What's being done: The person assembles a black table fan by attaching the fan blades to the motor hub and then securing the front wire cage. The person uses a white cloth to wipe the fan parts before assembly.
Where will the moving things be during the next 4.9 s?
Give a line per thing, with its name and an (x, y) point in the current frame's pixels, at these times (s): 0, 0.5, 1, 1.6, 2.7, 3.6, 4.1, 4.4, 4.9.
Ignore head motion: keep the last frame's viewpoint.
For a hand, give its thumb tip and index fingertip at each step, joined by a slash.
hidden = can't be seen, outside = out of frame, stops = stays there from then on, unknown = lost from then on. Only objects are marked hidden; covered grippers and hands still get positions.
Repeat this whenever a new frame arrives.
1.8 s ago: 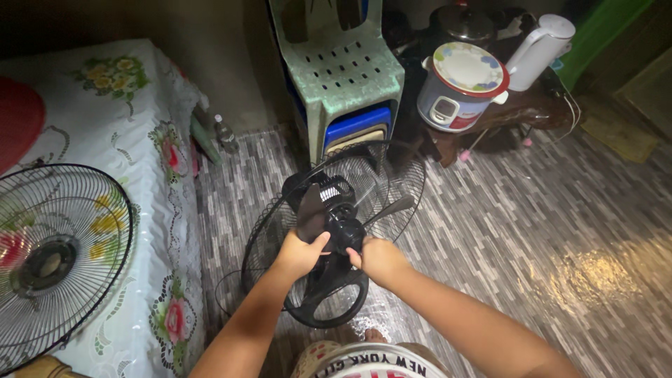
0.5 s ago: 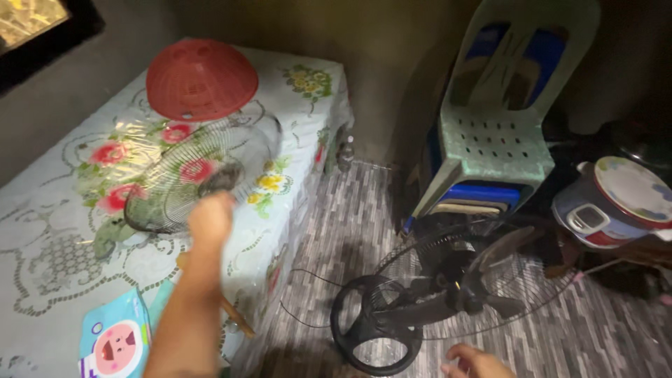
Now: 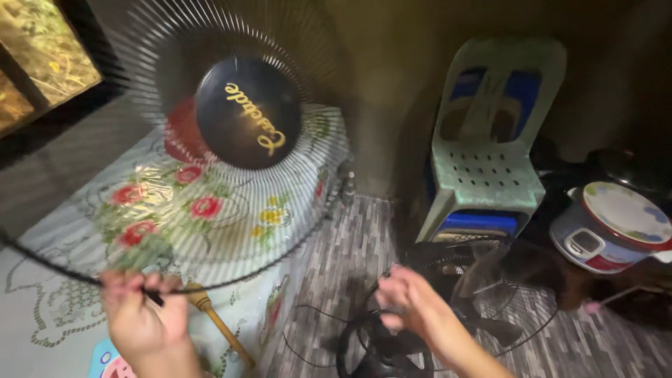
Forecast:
black front wire fan cage with logo: (205, 121) (336, 198) (511, 260) (499, 315) (464, 327) (462, 324) (474, 309) (466, 309) (459, 314)
left hand: (131, 281)/(116, 282) (137, 307)/(151, 310) (501, 137)/(490, 154) (469, 219)/(471, 218) (442, 248)/(446, 240) (442, 247)/(443, 242) (404, 254)/(404, 248) (375, 272)/(373, 265) (361, 280)/(359, 271)
right hand: (416, 289)/(396, 273) (586, 168)/(538, 133) outside/(632, 258) (563, 368)/(534, 351) (489, 364)/(475, 362) (489, 366)/(475, 359) (543, 341)/(534, 334) (554, 336)/(538, 331) (554, 336)/(539, 333)

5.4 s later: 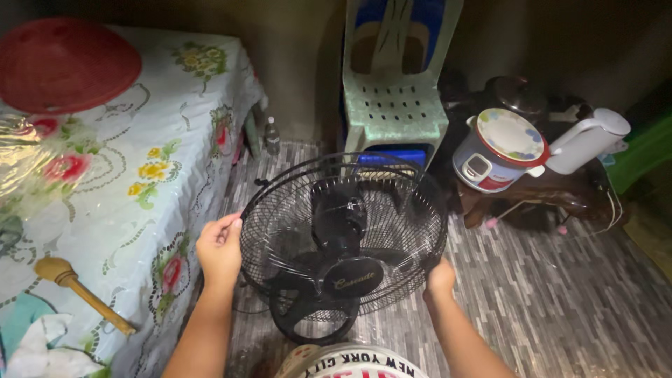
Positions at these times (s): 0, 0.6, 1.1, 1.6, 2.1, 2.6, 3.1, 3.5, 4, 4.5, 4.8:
black front wire fan cage with logo: (346, 244) (370, 226) (379, 139) (368, 159) (364, 230) (355, 244) (351, 245) (348, 250) stops
left hand: (239, 223)/(237, 215) (242, 180)/(247, 179) (210, 62)/(220, 73) (204, 107)/(217, 116) (231, 185)/(235, 183) (235, 236)/(235, 232) (237, 235)/(236, 233) (235, 235)/(235, 233) (237, 235)/(234, 233) (239, 235)/(237, 229) (239, 237)/(242, 228)
right hand: (434, 254)/(425, 252) (469, 245)/(458, 245) (547, 166)/(528, 168) (522, 180)/(512, 184) (499, 215)/(484, 225) (469, 231)/(464, 232) (454, 233)/(450, 229) (450, 238)/(449, 235) stops

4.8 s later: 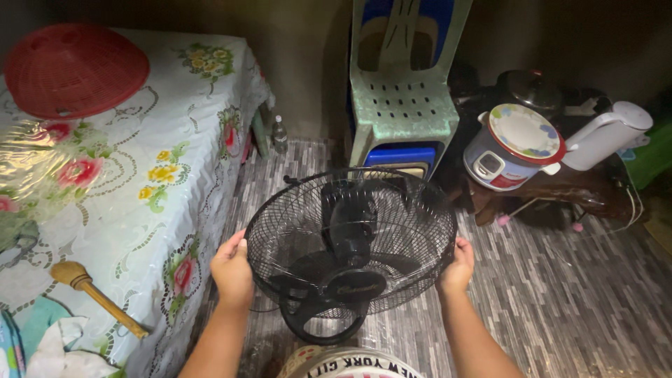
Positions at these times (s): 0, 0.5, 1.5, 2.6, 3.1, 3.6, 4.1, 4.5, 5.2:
black front wire fan cage with logo: (354, 254) (352, 252) (355, 250) (357, 247) (356, 244) (356, 253) (346, 243) (337, 241) (331, 258)
black fan body with rear cage: (350, 228) (350, 228) (350, 228) (347, 224) (347, 221) (348, 231) (347, 228) (338, 220) (337, 232)
left hand: (244, 241)/(246, 231) (255, 194)/(258, 194) (277, 175)/(277, 183) (240, 259)/(263, 246) (246, 261)/(262, 249) (211, 252)/(205, 248) (427, 245)/(429, 183) (425, 239)/(423, 185) (284, 289)/(287, 286)
right hand: (454, 244)/(454, 238) (454, 245)/(452, 238) (453, 245)/(451, 239) (455, 239)/(448, 228) (451, 237)/(445, 227) (453, 241)/(452, 232) (462, 249)/(459, 243) (436, 283)/(415, 268) (444, 270)/(411, 266)

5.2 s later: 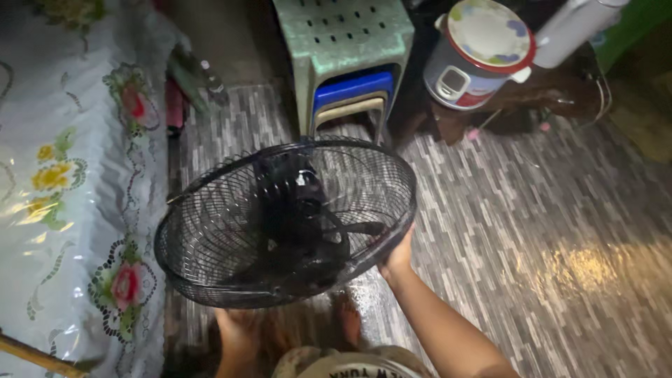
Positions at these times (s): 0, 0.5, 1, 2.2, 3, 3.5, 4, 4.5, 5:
black front wire fan cage with logo: (289, 239) (294, 236) (296, 237) (283, 231) (283, 229) (283, 236) (310, 228) (325, 208) (345, 193)
black fan body with rear cage: (289, 208) (292, 204) (294, 206) (292, 197) (290, 196) (291, 204) (287, 205) (287, 190) (298, 184)
left hand: (237, 293)/(241, 286) (230, 279)/(241, 265) (220, 291)/(234, 269) (400, 181)/(397, 157) (400, 176)/(395, 154) (430, 196)/(436, 175) (233, 325)/(241, 311) (222, 295)/(214, 278) (288, 281)/(288, 274)
right hand: (415, 222)/(381, 222) (414, 235)/(394, 221) (402, 228)/(385, 223) (399, 216)/(370, 213) (403, 209)/(372, 206) (401, 220)/(381, 216) (380, 225)/(357, 235) (332, 258)/(302, 265) (338, 262)/(317, 264)

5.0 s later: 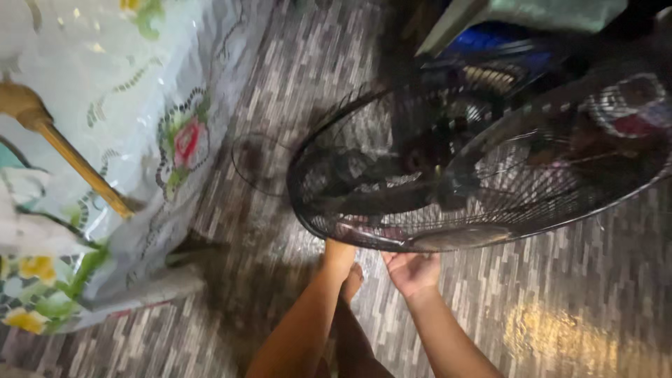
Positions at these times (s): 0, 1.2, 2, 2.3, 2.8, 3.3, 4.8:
black front wire fan cage with logo: (478, 173) (485, 158) (448, 188) (442, 184) (434, 185) (464, 199) (503, 207)
black fan body with rear cage: (446, 136) (455, 125) (439, 148) (434, 146) (426, 152) (455, 165) (468, 172)
left hand: (357, 226)/(356, 218) (375, 226)/(376, 219) (276, 172)/(297, 184) (275, 173)/(290, 188) (263, 186)/(300, 178) (431, 108)/(391, 94) (570, 72)/(514, 83)
right hand: (430, 237)/(404, 227) (418, 224)/(399, 222) (553, 206)/(525, 187) (546, 211)/(525, 188) (496, 210)/(482, 202) (482, 240)/(436, 239) (491, 247)/(469, 230)

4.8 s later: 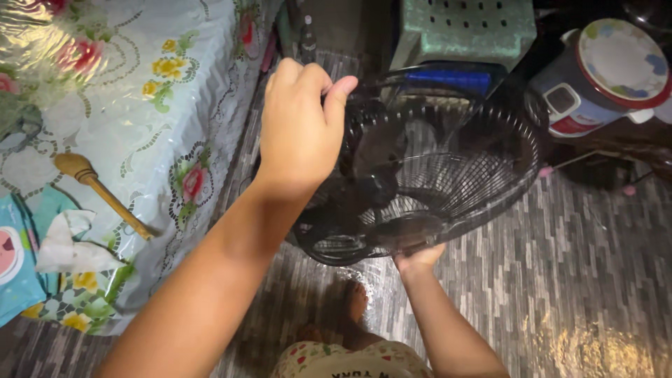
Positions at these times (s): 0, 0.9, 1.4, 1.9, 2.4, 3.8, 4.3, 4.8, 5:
black front wire fan cage with logo: (407, 184) (395, 186) (392, 183) (387, 186) (382, 181) (375, 213) (386, 226) stops
black fan body with rear cage: (376, 163) (376, 170) (375, 166) (381, 170) (376, 162) (382, 176) (391, 184) stops
left hand: (348, 86)/(324, 97) (355, 119)/(332, 121) (339, 106)/(319, 109) (320, 106)/(304, 104) (315, 104)/(303, 99) (339, 149)/(320, 147) (328, 154)/(308, 167) (329, 154)/(306, 166) (323, 149)/(304, 160)
right hand: (441, 228)/(420, 217) (431, 233)/(417, 220) (435, 225)/(417, 213) (434, 233)/(414, 221) (424, 231)/(410, 224) (452, 232)/(442, 225) (556, 216)/(567, 210) (474, 150)/(470, 157) (539, 127)/(523, 144)

